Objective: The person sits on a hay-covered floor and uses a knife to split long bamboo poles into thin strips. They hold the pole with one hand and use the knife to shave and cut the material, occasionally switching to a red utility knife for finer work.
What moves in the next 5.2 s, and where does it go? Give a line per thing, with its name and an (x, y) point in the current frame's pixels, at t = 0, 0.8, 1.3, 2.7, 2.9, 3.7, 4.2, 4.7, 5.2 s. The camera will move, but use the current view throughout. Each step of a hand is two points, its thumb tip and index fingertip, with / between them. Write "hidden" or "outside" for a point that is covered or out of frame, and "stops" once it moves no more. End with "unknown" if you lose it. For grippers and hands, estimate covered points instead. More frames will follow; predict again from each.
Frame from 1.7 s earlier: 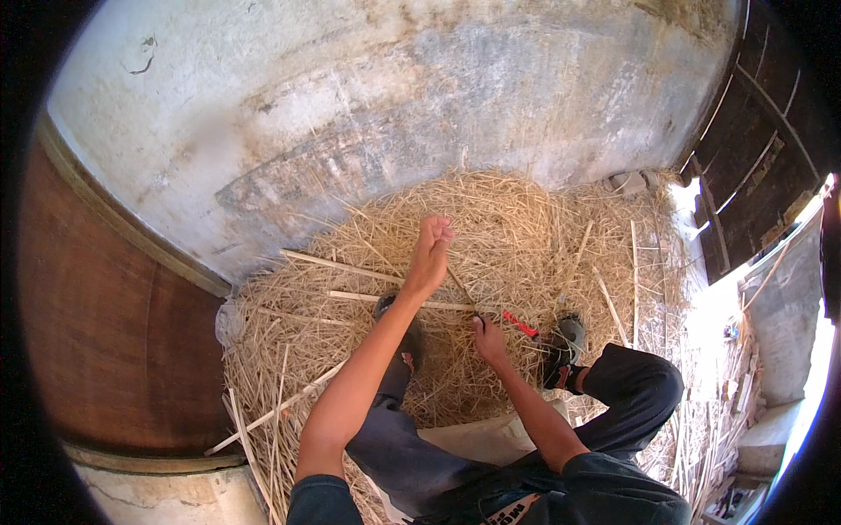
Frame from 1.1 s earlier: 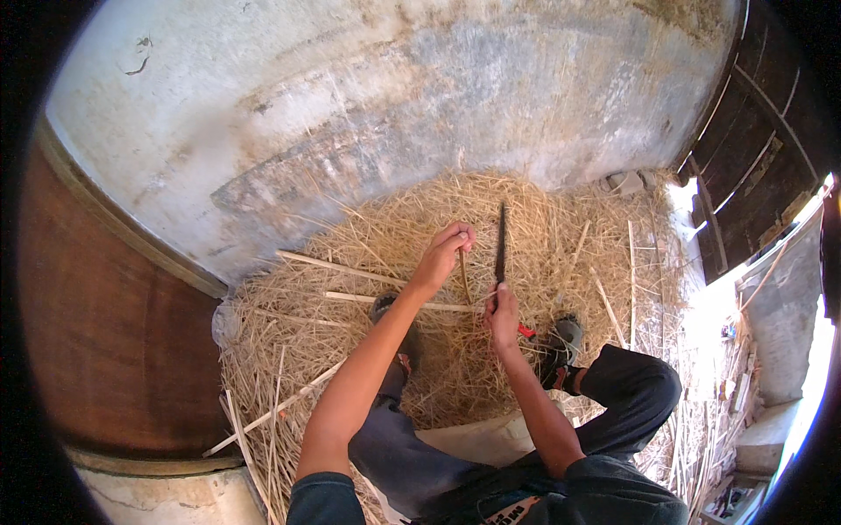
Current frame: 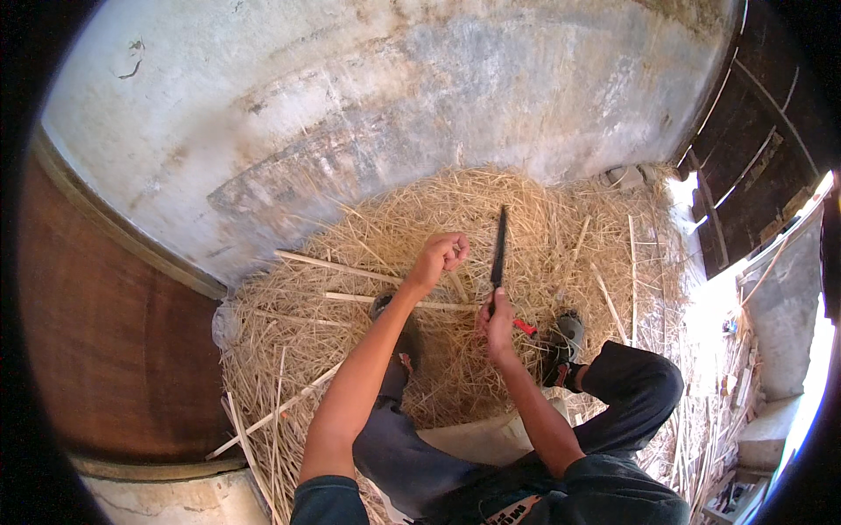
flat bamboo strip: (456, 281) (463, 279) (464, 267) (463, 282) (461, 288) (467, 283) stops
long black knife: (498, 261) (479, 317) (488, 297) (483, 321) (476, 292) (478, 306) stops
left hand: (456, 253)/(461, 258) (464, 255)/(460, 261) (470, 231)/(471, 242) (463, 269)/(475, 264) (458, 272)/(467, 271) (463, 259)/(473, 259) (467, 243)/(473, 249) (465, 263)/(471, 255) (469, 266)/(475, 256)
right hand: (503, 292)/(490, 309) (473, 330)/(476, 337) (490, 318)/(487, 328) (483, 320)/(484, 331) (489, 312)/(481, 327) (484, 326)/(481, 339) (479, 319)/(475, 331) stops

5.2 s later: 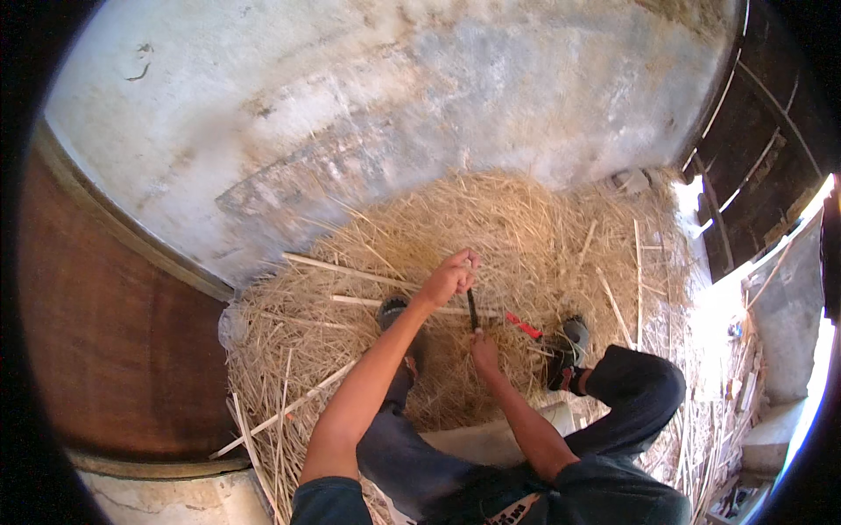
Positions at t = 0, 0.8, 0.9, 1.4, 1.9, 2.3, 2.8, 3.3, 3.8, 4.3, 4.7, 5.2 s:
flat bamboo strip: (467, 293) (451, 303) (479, 292) (439, 289) (438, 305) (432, 304) (435, 310) (434, 304) (432, 305) (444, 303) stops
long black knife: (473, 312) (500, 259) (484, 319) (473, 312) (464, 310) (489, 271) (481, 272) (499, 276) (490, 255) (463, 290) (457, 317) (461, 326)
left hand: (462, 276)/(468, 266) (452, 288)/(456, 279) (466, 280)/(470, 273) (437, 281)/(433, 271) (422, 307)/(419, 307) (413, 304)/(412, 304) (420, 310)/(420, 307) (418, 306)/(414, 303) (422, 305)/(418, 299) (427, 300)/(426, 296) (430, 303)/(429, 303) (428, 300)/(424, 303)
right hand: (477, 322)/(473, 338) (493, 299)/(478, 312) (484, 322)/(481, 329) (482, 332)/(475, 345) (476, 332)/(464, 346) (491, 306)/(476, 317) (482, 310)/(473, 321) (505, 309)/(488, 322) (493, 297)/(477, 312) (474, 304)/(471, 323) (468, 330)/(467, 347) (464, 332)/(460, 348)

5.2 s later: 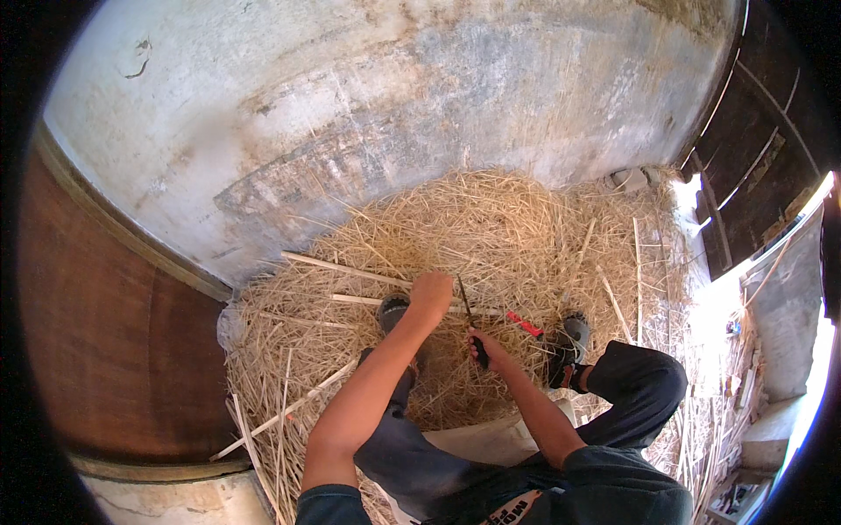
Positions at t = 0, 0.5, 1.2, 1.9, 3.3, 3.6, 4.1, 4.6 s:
flat bamboo strip: (455, 299) (454, 300) (456, 301) (452, 298) (532, 230) (528, 241) (560, 269) (562, 275)
long black knife: (470, 322) (470, 316) (490, 268) (487, 345) (596, 414) stops
red utility knife: (524, 324) (524, 324) (524, 324) (524, 324) (569, 269) (639, 229) (782, 274) (754, 254)
left hand: (437, 294)/(433, 298) (435, 297)/(430, 301) (438, 293)/(434, 297) (434, 293)/(430, 294) (413, 407)/(426, 391) (421, 420)/(424, 394) (466, 414)/(447, 390) (486, 413)/(477, 385)
right hand: (470, 327)/(467, 344) (471, 331)/(482, 347) (496, 293)/(488, 310) (490, 364)/(499, 370) (561, 271)/(558, 261) (589, 212)/(578, 201) (615, 229)/(604, 226) (603, 230)/(597, 234)

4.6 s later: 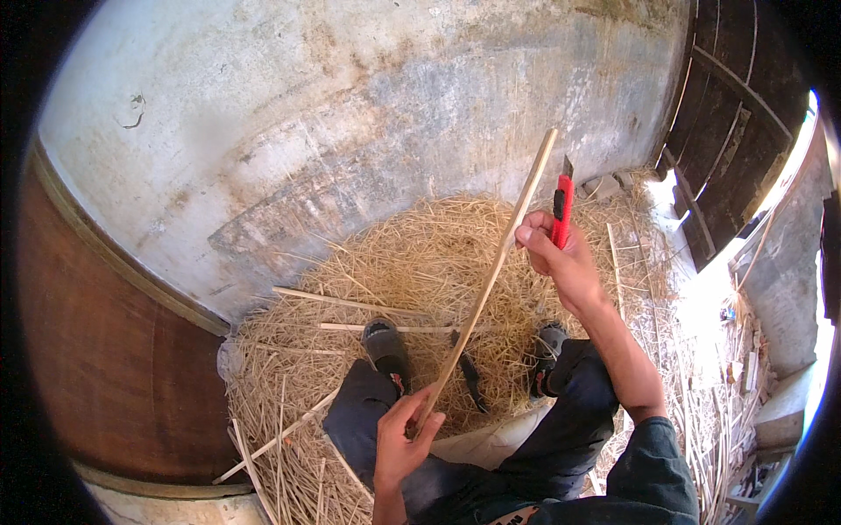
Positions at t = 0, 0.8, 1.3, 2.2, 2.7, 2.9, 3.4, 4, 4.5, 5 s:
flat bamboo strip: (491, 278) (512, 281) (493, 287) (498, 305) (486, 315) (493, 336) (474, 325) (475, 319) (475, 347) (461, 329)
red utility knife: (561, 207) (579, 221) (535, 266) (517, 326) (507, 325) (540, 263) (494, 336) (491, 340) (514, 294) (488, 348)
left hand: (441, 411)/(432, 386) (455, 420)/(474, 411) (464, 367)/(480, 370) (467, 387)/(472, 382) (458, 403)/(462, 406) (458, 419)/(462, 428) (446, 401)/(457, 414) (448, 397)/(457, 419) (444, 420)/(453, 442) (433, 406)/(443, 422)
right hand: (521, 233)/(520, 237) (534, 240)/(526, 234) (508, 281)/(500, 274) (515, 341)/(516, 310) (509, 333)/(513, 308) (546, 268)/(552, 249) (497, 346)/(498, 326) (492, 352)/(494, 327) (523, 289)/(529, 270) (488, 359)/(489, 336)

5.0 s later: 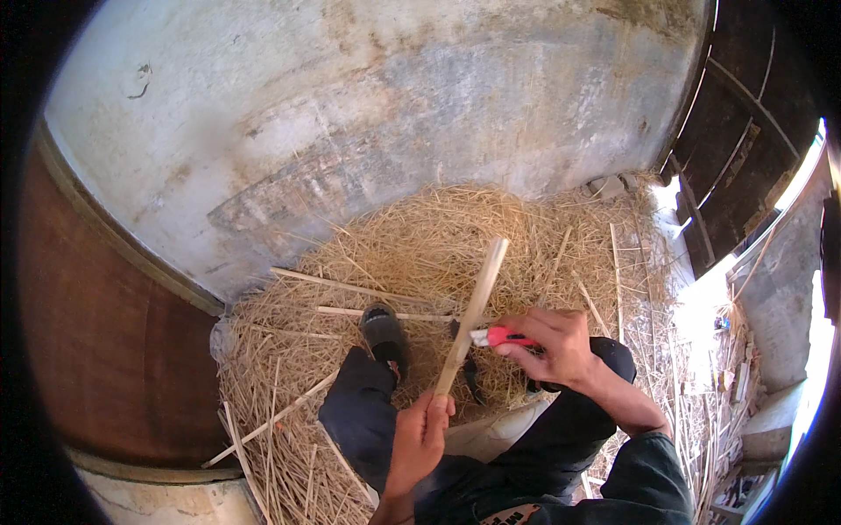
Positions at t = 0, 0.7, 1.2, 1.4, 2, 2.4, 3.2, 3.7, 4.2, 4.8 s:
flat bamboo strip: (472, 318) (494, 344) (484, 315) (485, 310) (489, 340) (466, 321) (495, 324) (489, 320) (489, 317) (500, 351)
red utility knife: (507, 337) (566, 260) (501, 346) (502, 340) (554, 271) (531, 294) (537, 317) (511, 360) (500, 365) (568, 271)
left hand: (440, 396)/(449, 412) (457, 422)/(457, 433) (452, 400)/(455, 401) (456, 396)/(456, 398) (448, 424)/(451, 432) (432, 402)/(446, 420) (458, 402)/(466, 428) (448, 400)/(459, 425) (455, 399)/(458, 428) (452, 426)/(460, 449)
right hand: (500, 349)/(503, 327) (560, 262)/(562, 246) (495, 358)/(498, 334) (495, 352)/(501, 326) (553, 263)/(559, 247) (530, 306)/(532, 285) (528, 323)/(537, 306) (502, 372)/(507, 347) (496, 379)/(503, 353) (561, 278)/(566, 262)

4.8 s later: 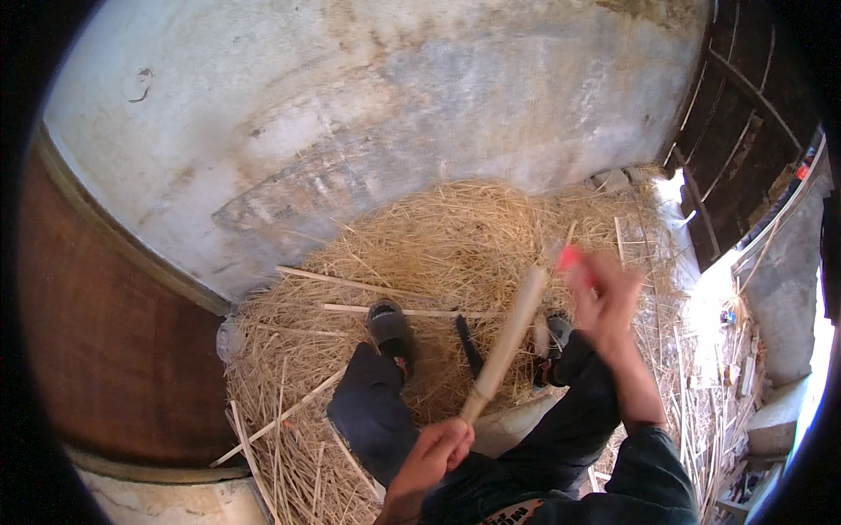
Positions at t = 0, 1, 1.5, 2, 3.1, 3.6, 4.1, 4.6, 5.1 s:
flat bamboo strip: (506, 345) (499, 314) (494, 318) (494, 313) (492, 314) (466, 343) (485, 320) (436, 325) (414, 313)
red utility knife: (573, 264) (507, 358) (516, 359) (505, 356) (507, 350) (574, 272) (504, 350) (536, 226) hidden
left hand: (459, 421)/(467, 444) (462, 399)/(467, 427) (457, 398)/(464, 425) (460, 397)/(470, 424) (457, 394)/(462, 424) (436, 416)/(445, 439) (453, 405)/(463, 430) (411, 402)/(418, 407) (393, 332)/(390, 329)
right hand: (565, 271)/(570, 255) (506, 367)/(512, 345) (506, 372)/(512, 348) (500, 368)/(510, 346) (503, 358)/(510, 335) (561, 281)/(565, 265) (497, 363)/(508, 344) (533, 231)/(540, 228) (505, 340)/(513, 322)

